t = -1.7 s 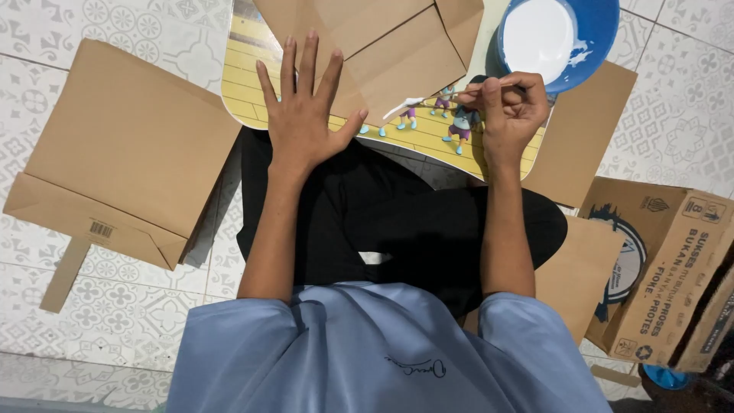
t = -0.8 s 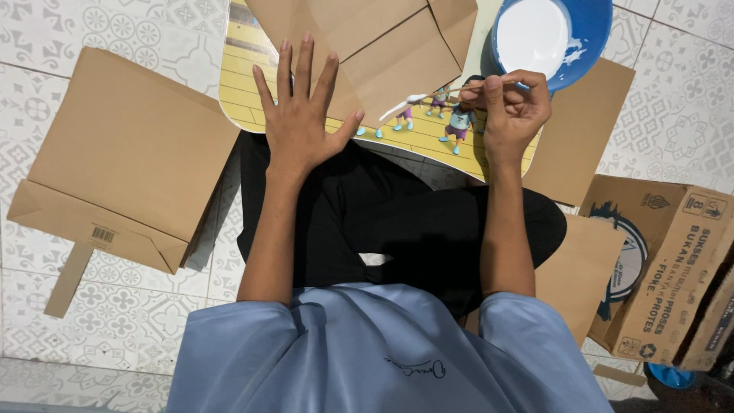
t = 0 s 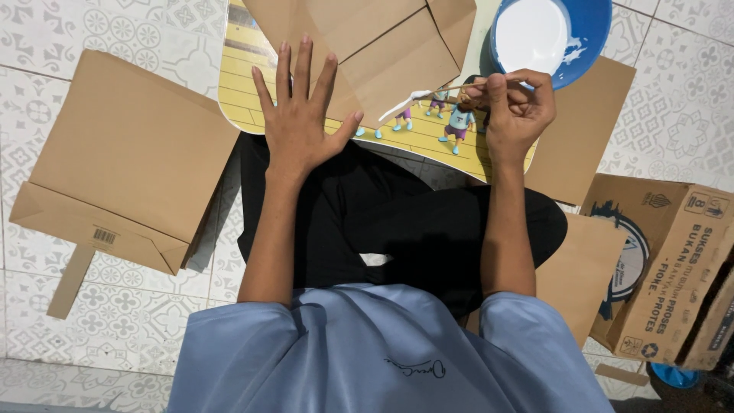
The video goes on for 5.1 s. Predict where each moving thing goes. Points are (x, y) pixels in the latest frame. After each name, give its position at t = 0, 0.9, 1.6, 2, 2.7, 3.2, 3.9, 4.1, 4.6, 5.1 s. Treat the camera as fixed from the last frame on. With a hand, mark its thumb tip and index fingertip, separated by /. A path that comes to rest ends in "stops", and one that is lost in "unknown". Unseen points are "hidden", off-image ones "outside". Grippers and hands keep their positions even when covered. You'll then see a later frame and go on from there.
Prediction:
thin wooden glue stick: (468, 85) (477, 83) (487, 82) (511, 74) (600, 55) (598, 56) (604, 57) (597, 58) (490, 92) (479, 93)
brown paper bag with open bottom flaps: (350, 32) (348, 33) (349, 32) (346, 27) (341, 2) (340, 5) (337, 16) (341, 25) (340, 46) (341, 46)
left hand: (360, 111)/(332, 52) (360, 111)/(333, 53) (358, 110)/(332, 52) (358, 113)/(330, 54) (355, 125)/(330, 65) (353, 124)/(329, 66) (353, 125)/(326, 65) stops
right hand: (493, 79)/(509, 78) (500, 77)/(516, 80) (506, 78)/(522, 85) (554, 76)/(560, 80) (638, 53)/(645, 65) (626, 52)/(639, 61) (652, 63)/(660, 68) (658, 71)/(659, 74) (530, 80)/(544, 82) (509, 81)/(523, 85)

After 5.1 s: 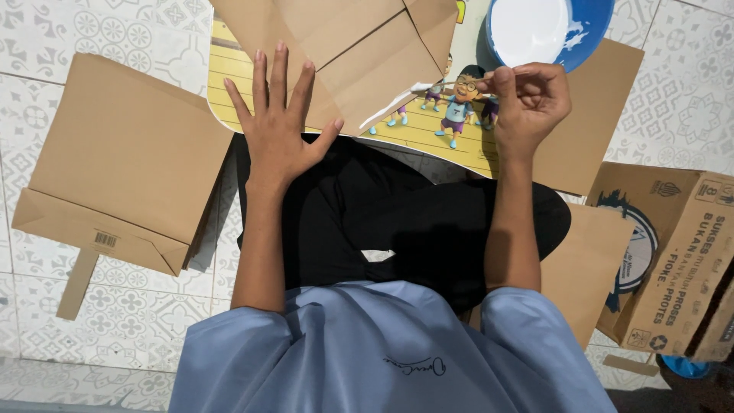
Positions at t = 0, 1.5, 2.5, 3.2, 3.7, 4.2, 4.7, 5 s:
thin wooden glue stick: (471, 81) (497, 69) (418, 136) (418, 134) (431, 124) (450, 112) (475, 99) (480, 98)
brown paper bag with open bottom flaps: (328, 37) (327, 34) (357, 53) (356, 50) stops
left hand: (342, 118)/(310, 60) (345, 120)/(310, 59) (358, 119)/(322, 57) stops
right hand: (502, 68)/(518, 71) (546, 66)/(558, 67) (455, 136)/(473, 145) (454, 133)/(472, 145) (468, 126)/(486, 140) (487, 119)/(501, 135) (513, 114)/(523, 129) (517, 111)/(524, 128)

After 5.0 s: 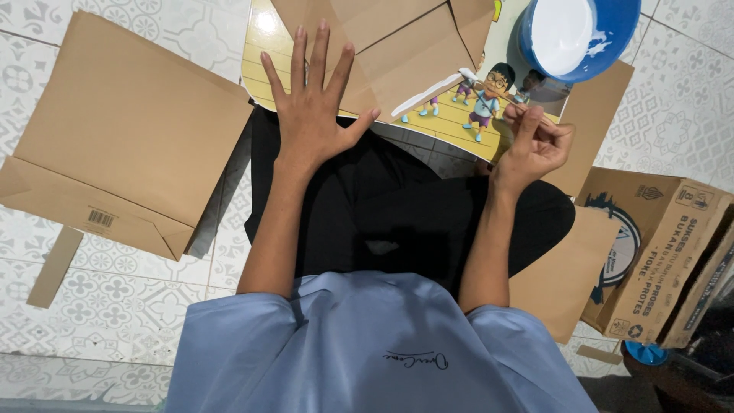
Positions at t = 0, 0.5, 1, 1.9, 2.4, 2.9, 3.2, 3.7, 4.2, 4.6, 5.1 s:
thin wooden glue stick: (501, 96) (473, 110) (446, 125) (608, 67) (610, 61) (608, 62) (487, 77) (412, 87) (409, 86) (412, 83) (416, 75)
brown paper bag with open bottom flaps: (384, 32) (383, 33) (381, 32) outside outside (380, 13) (397, 34) (401, 44) stops
left hand: (378, 107)/(352, 42) (377, 107)/(352, 42) (377, 107)/(350, 42) (379, 114)/(357, 44) (372, 114)/(367, 78) (371, 115)/(353, 50) (371, 129)/(360, 54) (373, 132)/(362, 50) stops
right hand: (537, 111)/(539, 128) (513, 118)/(520, 136) (487, 130)/(497, 146) (636, 68)/(642, 85) (638, 64)/(644, 80) (667, 77)/(659, 92) (538, 67)/(554, 76) (441, 71)/(459, 75) (437, 72)/(455, 76) (439, 68)/(458, 74) (443, 62)/(463, 69)

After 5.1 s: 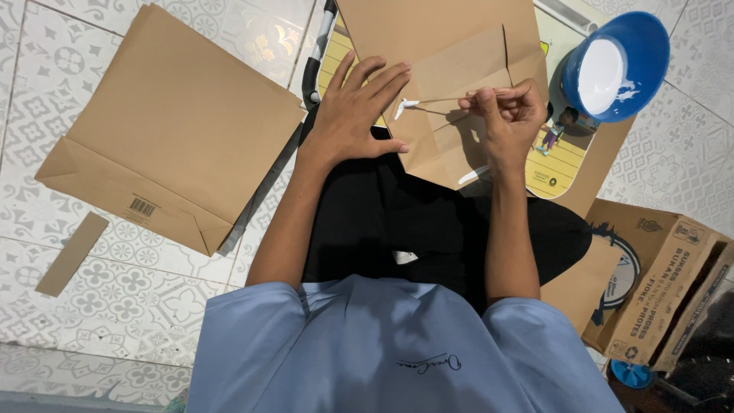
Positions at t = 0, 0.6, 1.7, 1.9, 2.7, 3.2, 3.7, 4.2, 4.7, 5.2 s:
thin wooden glue stick: (456, 99) (461, 89) (635, 114) (634, 115) (547, 107) (455, 111) (457, 105) (463, 106) (448, 123) (461, 102)
brown paper bag with open bottom flaps: (445, 68) (443, 68) (444, 53) (445, 52) (443, 66) stops
right hand: (485, 90)/(500, 98) (488, 81)/(502, 89) (663, 118)/(665, 134) (658, 119)/(664, 135) (598, 120)/(600, 128) (483, 110)/(500, 120) (479, 105)/(500, 115) (495, 102)/(509, 112) (471, 114)/(492, 125) (485, 98)/(501, 112)

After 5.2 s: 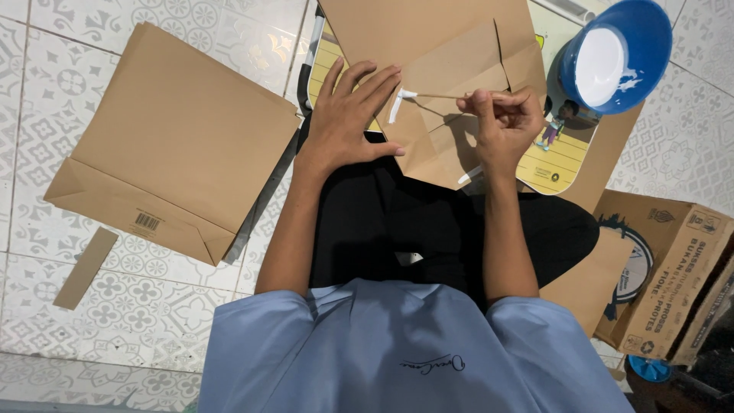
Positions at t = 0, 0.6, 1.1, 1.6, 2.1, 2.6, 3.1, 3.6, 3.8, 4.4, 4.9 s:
thin wooden glue stick: (456, 98) (542, 111) (543, 129) (530, 101) (516, 93) (515, 95) (520, 104) (569, 125) (643, 116) stops
brown paper bag with open bottom flaps: (435, 67) (435, 72) (414, 64) (402, 63) (402, 64) (402, 64) (403, 63) (405, 58) stops
left hand: (411, 156)/(397, 74) (396, 153)/(391, 75) (424, 136)/(442, 86) (446, 127)/(461, 95) (448, 126)/(461, 95) (449, 126)/(461, 95) (449, 126)/(460, 96) (452, 127)/(459, 99) stops
right hand: (480, 92)/(499, 105) (589, 117)/(591, 130) (589, 137)/(589, 146) (560, 108)/(567, 122) (540, 99)/(550, 114) (536, 99)/(545, 115) (540, 110)/(549, 129) (605, 140)/(612, 158) (671, 137)/(667, 152) (653, 127)/(659, 138) (663, 131)/(669, 139)

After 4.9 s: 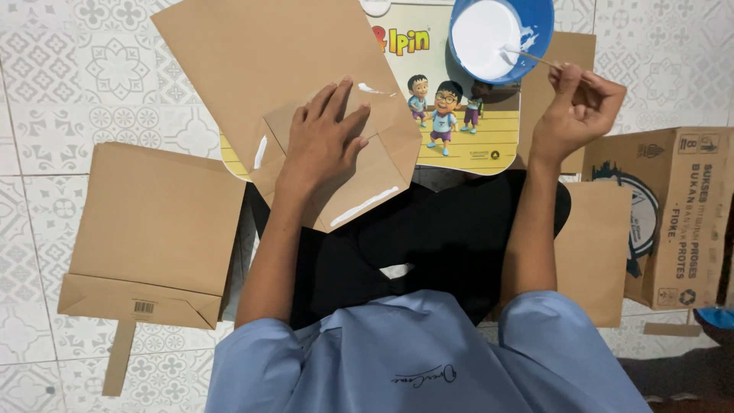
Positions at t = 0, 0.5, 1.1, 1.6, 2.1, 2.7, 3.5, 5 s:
thin wooden glue stick: (544, 62) (528, 64) (537, 66) (539, 67) (549, 66) (418, 92) (420, 97) (412, 89)
right hand: (572, 69)/(585, 75) (558, 66)/(569, 77) (565, 69)/(576, 77) (573, 69)/(582, 78) (593, 76)/(596, 88) (450, 95)/(464, 107) (446, 97)/(461, 105) (439, 87)/(452, 93)

